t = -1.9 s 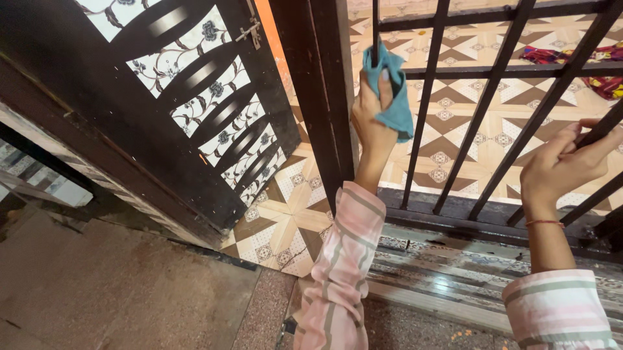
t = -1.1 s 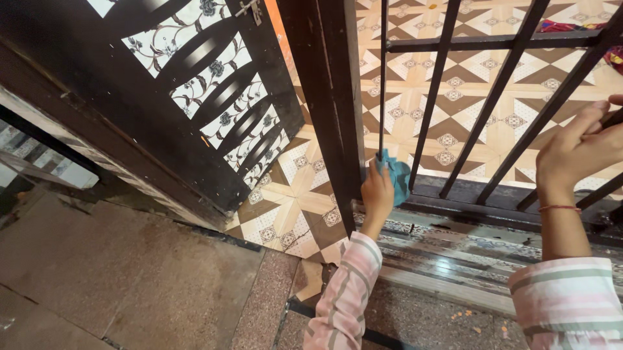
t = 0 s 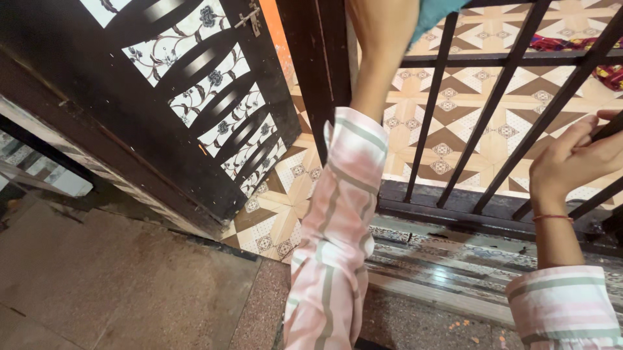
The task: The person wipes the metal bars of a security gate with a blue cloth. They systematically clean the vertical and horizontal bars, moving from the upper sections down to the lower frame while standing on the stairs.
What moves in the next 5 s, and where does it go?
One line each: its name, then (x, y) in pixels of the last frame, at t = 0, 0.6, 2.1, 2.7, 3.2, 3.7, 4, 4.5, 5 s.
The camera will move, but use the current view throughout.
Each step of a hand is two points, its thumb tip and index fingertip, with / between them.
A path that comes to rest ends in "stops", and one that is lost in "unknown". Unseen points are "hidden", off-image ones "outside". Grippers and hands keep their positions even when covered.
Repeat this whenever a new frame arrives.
blue cleaning cloth: (435, 14) (412, 63) (390, 180) (380, 202) (417, 195) (450, 117) (426, 160) (406, 195) (407, 197)
left hand: outside (391, 35)/(369, 9) (377, 170)/(366, 158) (367, 198)/(373, 191) (401, 190)/(398, 171) (465, 81)/(461, 87) (431, 141)/(428, 140) (409, 212)/(387, 179) (410, 209)/(394, 180)
right hand: (592, 128)/(595, 118) (582, 123)/(586, 116) (582, 123)/(586, 116) (580, 125)/(585, 115) (577, 124)/(581, 115) (584, 132)/(588, 122) (578, 139)/(588, 125) (564, 137)/(570, 135) (505, 213)/(520, 206)

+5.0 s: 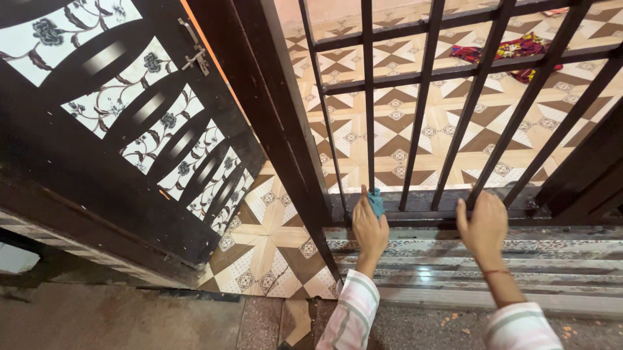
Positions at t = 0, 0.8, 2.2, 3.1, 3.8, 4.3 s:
blue cleaning cloth: (376, 202) (372, 153) (371, 201) (366, 122) (365, 162) (367, 192)
left hand: (381, 213)/(361, 188) (377, 172)/(364, 125) (385, 202)/(368, 183) (385, 105)/(376, 121) (378, 150)/(375, 158) (379, 183)/(373, 188)
right hand: (461, 200)/(471, 191) (435, 224)/(463, 186) outside (539, 174)/(559, 155) (573, 90)/(539, 113) (568, 97)/(536, 116)

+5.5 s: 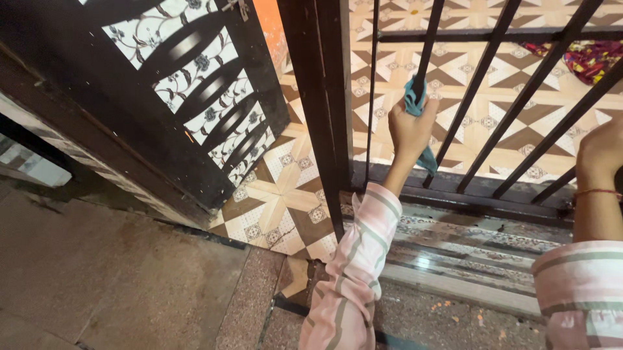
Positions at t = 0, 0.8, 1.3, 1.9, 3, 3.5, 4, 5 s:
blue cleaning cloth: (417, 107) (401, 167) (401, 149) (411, 101) (419, 187) (470, 132) (471, 95) (435, 190)
left hand: (434, 100)/(429, 108) (410, 160)/(406, 164) (415, 132)/(412, 138) (437, 87)/(421, 113) (429, 182)/(413, 174) (430, 102)/(470, 98) (510, 54)/(481, 93) (425, 187)/(419, 161)
right hand: outside/(621, 128) outside outside outside outside outside outside outside

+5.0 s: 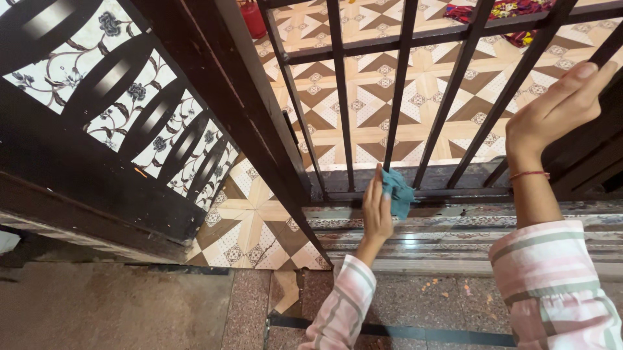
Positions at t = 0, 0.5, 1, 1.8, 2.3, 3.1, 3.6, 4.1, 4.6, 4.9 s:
blue cleaning cloth: (397, 192) (407, 176) (439, 105) (406, 187) (400, 187) (417, 151) (394, 194) (405, 178) (420, 106) (408, 129)
left hand: (387, 192)/(377, 166) (389, 166)/(391, 159) (411, 63)/(419, 80) (394, 172)/(389, 168) (392, 177)/(380, 169) (401, 128)/(402, 125) (387, 186)/(384, 179) (393, 166)/(396, 163) (398, 62)/(420, 79) (389, 104)/(412, 115)
right hand: (586, 74)/(601, 52) (588, 75)/(574, 73) (588, 78)/(589, 60) (591, 78)/(580, 67) (585, 81)/(571, 77) (584, 85)/(592, 67) (585, 86)/(565, 97) (589, 82)/(574, 80) (588, 87)/(569, 99) (586, 86)/(567, 96)

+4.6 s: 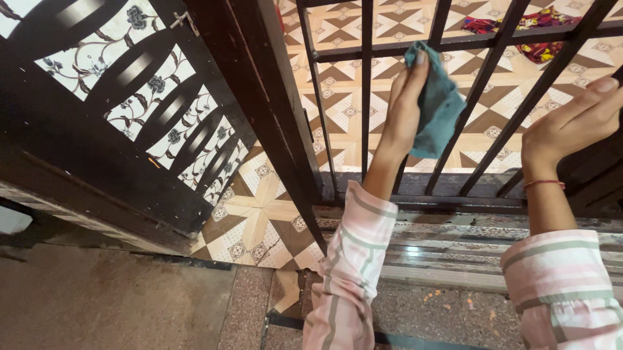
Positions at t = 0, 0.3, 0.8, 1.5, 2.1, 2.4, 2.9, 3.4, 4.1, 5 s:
blue cleaning cloth: (437, 102) (423, 126) (404, 184) (446, 198) (492, 90) (487, 74) (458, 124) (439, 169) (424, 217) (462, 102)
left hand: (419, 58)/(439, 76) (407, 100)/(428, 113) (401, 176)/(407, 176) (451, 191)/(424, 173) (543, 35)/(512, 80) (536, 46)/(506, 93) (486, 114)/(469, 136) (456, 163)/(447, 164) (409, 200)/(432, 176) (375, 142)/(375, 129)
right hand: (605, 91)/(585, 103) (603, 90)/(584, 100) (602, 83)/outside (612, 80)/outside (611, 85)/outside (608, 87)/outside (601, 71)/(596, 66) (455, 224)/(466, 209) (451, 211)/(439, 201) (520, 94)/(496, 76)

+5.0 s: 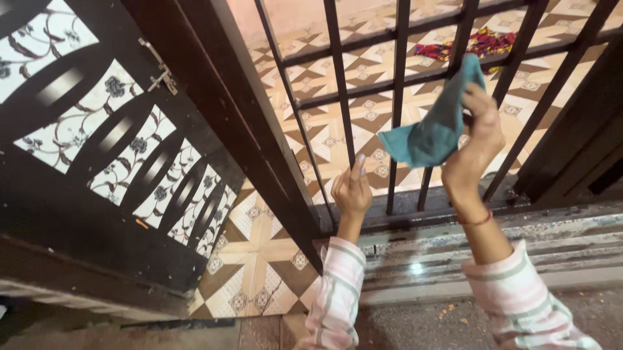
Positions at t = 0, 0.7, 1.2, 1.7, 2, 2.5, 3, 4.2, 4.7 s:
blue cleaning cloth: (436, 124) (424, 111) (420, 136) (417, 202) (415, 184) (427, 135) (415, 175) (579, 89) (487, 114)
right hand: (485, 112)/(460, 99) (446, 88)/(440, 91) (430, 134)/(436, 122) (418, 204)/(427, 195) (420, 184)/(425, 170) (448, 80)/(428, 95) (423, 149)/(419, 156) (594, 119)/(597, 57) (493, 122)/(522, 100)

